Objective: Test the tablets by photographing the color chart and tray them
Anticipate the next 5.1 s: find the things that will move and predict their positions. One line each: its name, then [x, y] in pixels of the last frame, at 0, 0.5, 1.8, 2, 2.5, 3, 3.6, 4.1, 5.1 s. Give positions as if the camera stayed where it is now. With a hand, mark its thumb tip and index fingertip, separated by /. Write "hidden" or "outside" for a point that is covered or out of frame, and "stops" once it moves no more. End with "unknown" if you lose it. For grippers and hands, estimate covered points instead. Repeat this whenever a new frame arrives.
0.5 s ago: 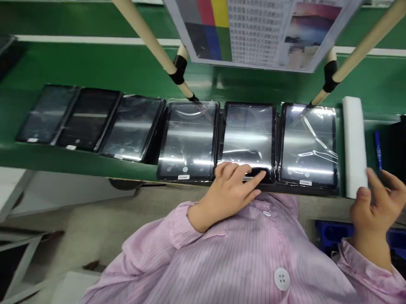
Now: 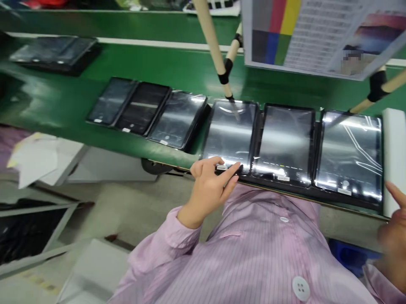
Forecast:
black tablet in plastic film: [231, 138] [231, 138] [330, 66] [330, 59] [331, 47] hidden [220, 141] [213, 173] [213, 173]
black tablet in plastic film: [285, 145] [285, 145] [285, 145] [285, 145] [285, 145] [284, 147] [283, 148] [291, 148] [318, 175]
left hand: [234, 175]/[240, 166] [205, 137]/[202, 127] [276, 168]/[209, 95] [278, 166]/[209, 100] [254, 157]/[222, 99] [208, 136]/[205, 107] [201, 132]/[207, 125] [244, 183]/[253, 187] [255, 177]/[262, 147]

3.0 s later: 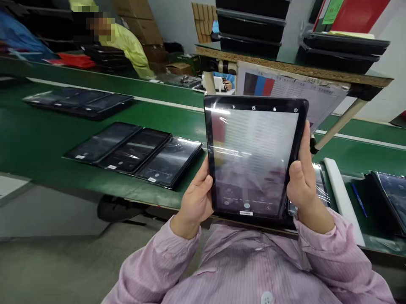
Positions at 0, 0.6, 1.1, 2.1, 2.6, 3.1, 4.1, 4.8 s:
black tablet in plastic film: [252, 159] [215, 179] [209, 179] stops
black tablet in plastic film: [262, 183] [262, 184] [266, 183] [281, 199] [267, 179] [263, 167] [260, 166] [269, 163]
left hand: [211, 175]/[210, 156] [195, 172]/[200, 166] [229, 218]/[237, 223] [241, 204]/[246, 182] [238, 138]/[239, 148] unknown
right hand: [293, 160]/[305, 121] [278, 156]/[277, 160] [288, 142]/[286, 149] [348, 169]/[326, 156] [303, 182]/[293, 164] [304, 160]/[291, 151] [304, 167]/[284, 156] [313, 163]/[293, 151]

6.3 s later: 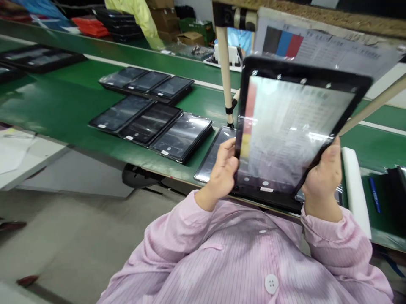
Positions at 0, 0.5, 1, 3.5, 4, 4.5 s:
black tablet in plastic film: [292, 131] [281, 163] [265, 171] hidden hidden [272, 170]
black tablet in plastic film: [332, 185] [332, 185] [313, 181] [279, 135] [311, 161] [321, 187]
left hand: [238, 162]/[236, 136] [243, 160]/[244, 146] [253, 158]/[252, 152] [226, 157]/[224, 128] [277, 162]/[267, 142] [309, 182]/[305, 162]
right hand: [340, 145]/[324, 121] [333, 156]/[334, 119] [331, 156]/[328, 165] unknown

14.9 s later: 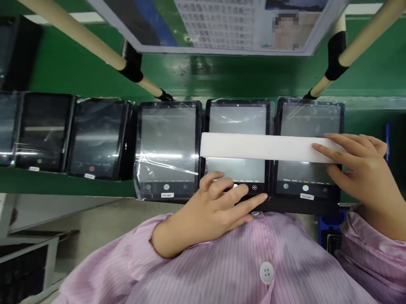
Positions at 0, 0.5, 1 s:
white foam strip: [273, 148] [310, 145] [321, 146]
left hand: [251, 211]/[263, 196] [295, 207]/[305, 192] [259, 205]/[275, 196]
right hand: [330, 158]/[314, 148] [369, 168]/[354, 155] [370, 179]/[366, 158]

